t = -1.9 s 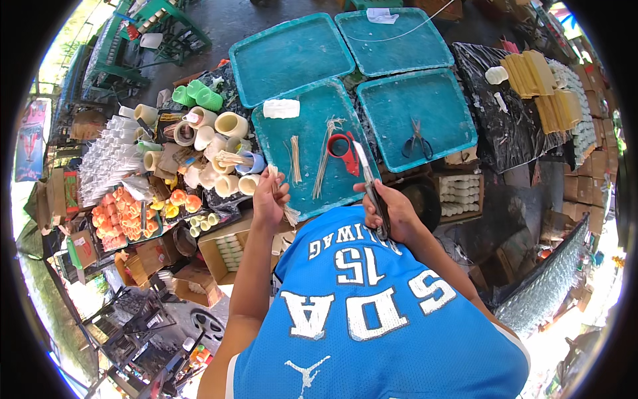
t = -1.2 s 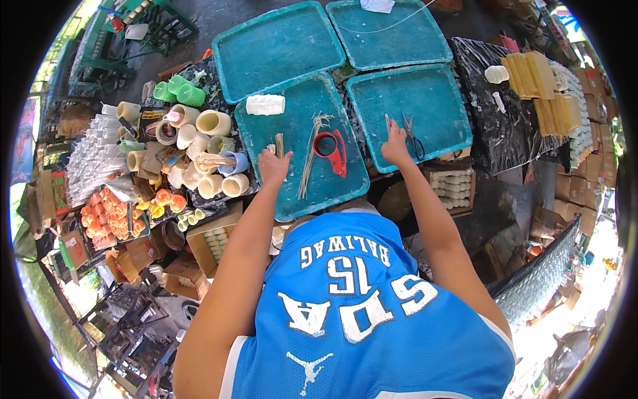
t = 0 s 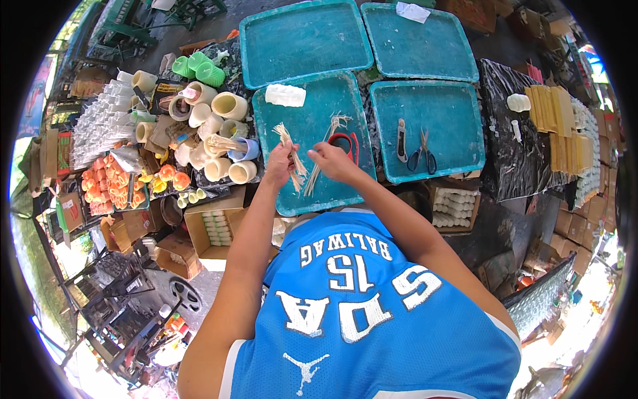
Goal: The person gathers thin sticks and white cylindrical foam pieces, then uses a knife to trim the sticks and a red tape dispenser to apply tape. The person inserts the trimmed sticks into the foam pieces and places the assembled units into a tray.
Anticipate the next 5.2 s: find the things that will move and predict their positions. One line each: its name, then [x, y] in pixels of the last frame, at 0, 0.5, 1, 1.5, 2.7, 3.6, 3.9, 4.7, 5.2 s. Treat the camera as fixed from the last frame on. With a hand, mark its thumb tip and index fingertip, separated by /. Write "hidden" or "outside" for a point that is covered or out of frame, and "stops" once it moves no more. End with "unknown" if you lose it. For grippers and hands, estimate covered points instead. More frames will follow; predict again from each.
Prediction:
short bundle of pale sticks: [293, 173] [291, 175] [279, 187] [283, 189] [288, 189] [285, 185] [265, 196] [232, 155] [224, 143]
left hand: [288, 139]/[292, 145] [290, 144]/[294, 144] [259, 161]/[262, 165] [272, 163]/[287, 158] [287, 168]/[295, 171] [292, 177]/[294, 187] [272, 186]/[277, 196] [238, 164]/[238, 160] [234, 147]/[231, 143]
right hand: [310, 153]/[314, 151] [292, 158]/[298, 163] [289, 148]/[298, 144] [286, 167]/[291, 164] [290, 159]/[290, 159] [268, 149]/[269, 145] [226, 136]/[226, 131] [286, 137]/[292, 136] [328, 177]/[331, 175]

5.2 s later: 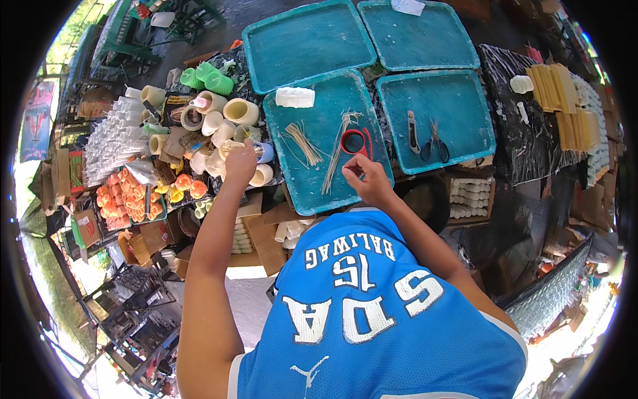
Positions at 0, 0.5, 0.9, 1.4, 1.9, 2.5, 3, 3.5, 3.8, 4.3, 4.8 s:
long bundle of pale sticks: [336, 153] [336, 153] [336, 153] [336, 153] [339, 151] [329, 150] [322, 174] [304, 168] [315, 159] [312, 161] [324, 173]
left hand: [249, 151]/[245, 148] [254, 153]/[254, 149] [250, 155]/[252, 150] [324, 181]/[314, 177] [332, 175]/[326, 175] [320, 169]/[318, 175] [297, 162]/[307, 153] [301, 132]/[316, 142] [316, 142]/[328, 156] [313, 144]/[326, 152] [313, 136]/[330, 134]
right hand: [345, 172]/[348, 170] [348, 166]/[351, 164] [356, 167]/[358, 166] [380, 161]/[380, 162] [390, 172]/[389, 172] [365, 172]/[366, 157] [313, 177]/[323, 176] [332, 162]/[334, 141] [327, 149]/[314, 119] [324, 162]/[309, 136] [337, 135]/[333, 131]

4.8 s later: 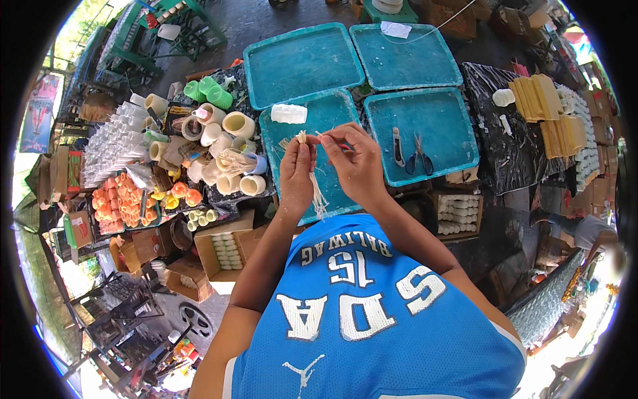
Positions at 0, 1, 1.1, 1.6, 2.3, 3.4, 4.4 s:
long bundle of pale sticks: [311, 175] [313, 181] [313, 181] [298, 159] [313, 179] [330, 174] [313, 175]
left hand: [302, 143]/[317, 141] [310, 147]/[325, 148] [311, 147]/[326, 149] [261, 128]/[266, 136] [308, 179]/[309, 177] [316, 180]/[317, 187] [270, 140]/[282, 143]
right hand: [323, 139]/[320, 137] [311, 148]/[311, 147] [311, 147]/[311, 146] [298, 165]/[301, 181] [310, 186]/[315, 196] [321, 182]/[329, 177] [321, 183]/[324, 182]

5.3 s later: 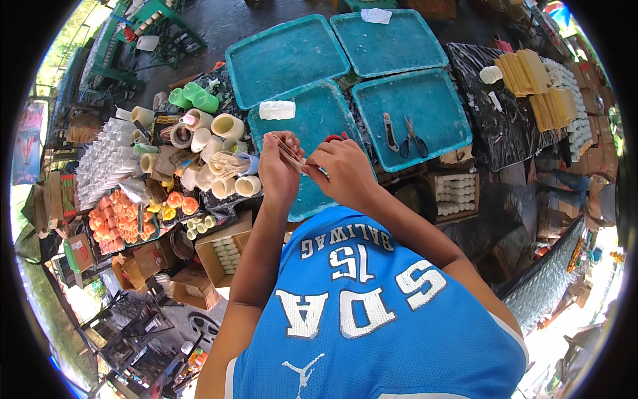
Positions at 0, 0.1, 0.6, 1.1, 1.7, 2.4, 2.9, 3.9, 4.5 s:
gray utility knife: [391, 133] [391, 133] [391, 133] [391, 133] [391, 133] [391, 133] [391, 133] [379, 130] [340, 181]
long bundle of pale sticks: [302, 166] [302, 165] [296, 171] [298, 170] [302, 171] [311, 180] [304, 196] [303, 183] [293, 167]
left hand: [266, 132]/[281, 140] [260, 132]/[277, 139] [276, 152]/[301, 158] [299, 172]/[303, 161] [299, 175]/[311, 169] [310, 180]/[318, 191] [310, 179]/[311, 180] [296, 163]/[304, 165] [274, 143]/[301, 131]
right hand: [306, 171]/[312, 166] [307, 176]/[314, 172] [308, 174]/[316, 165] [308, 170]/[313, 164] [311, 176]/[313, 163] [316, 184]/[309, 174] [349, 138]/[351, 130] [384, 140]/[371, 130] [355, 179]/[356, 207]

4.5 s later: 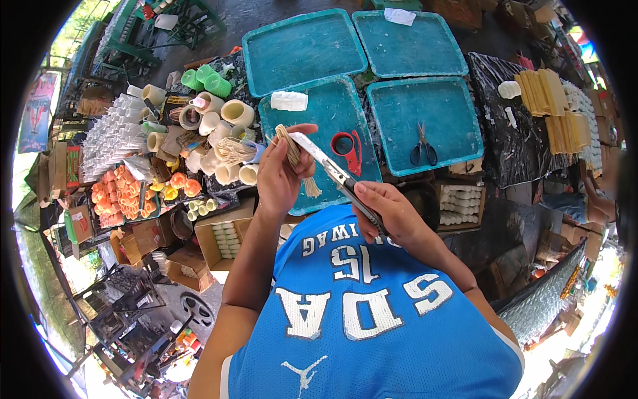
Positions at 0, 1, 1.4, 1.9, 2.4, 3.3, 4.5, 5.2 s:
gray utility knife: [344, 183] [342, 198] [337, 201] [339, 200] [343, 195] [332, 197] [331, 201] [333, 205]
long bundle of pale sticks: [297, 162] [291, 155] [287, 154] [298, 156] [316, 159] [295, 157] [304, 165] [308, 167]
left hand: [281, 136]/[310, 126] [272, 142]/[309, 128] [268, 142]/[309, 136] [281, 142]/[315, 146] [309, 154]/[337, 163] [275, 143]/[310, 150] [293, 153]/[318, 166] [301, 160]/[323, 157]
right hand: [359, 182]/[357, 211] [355, 190]/[366, 227] [352, 192]/[360, 231] [352, 188]/[360, 230] [354, 176]/[339, 216] [336, 201]/[329, 216] [339, 201]/[329, 223] [344, 200]/[330, 225]

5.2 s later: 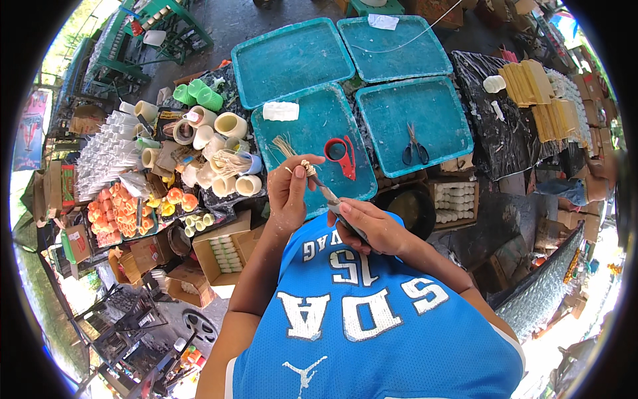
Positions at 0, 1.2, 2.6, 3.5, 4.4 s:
long bundle of pale sticks: [306, 172] [302, 176] [311, 179] [313, 179] [323, 184]
left hand: [299, 165]/[320, 161] [292, 169]/[315, 173] [309, 181]/[309, 176] [313, 184]/[311, 179] [320, 189]/[318, 184]

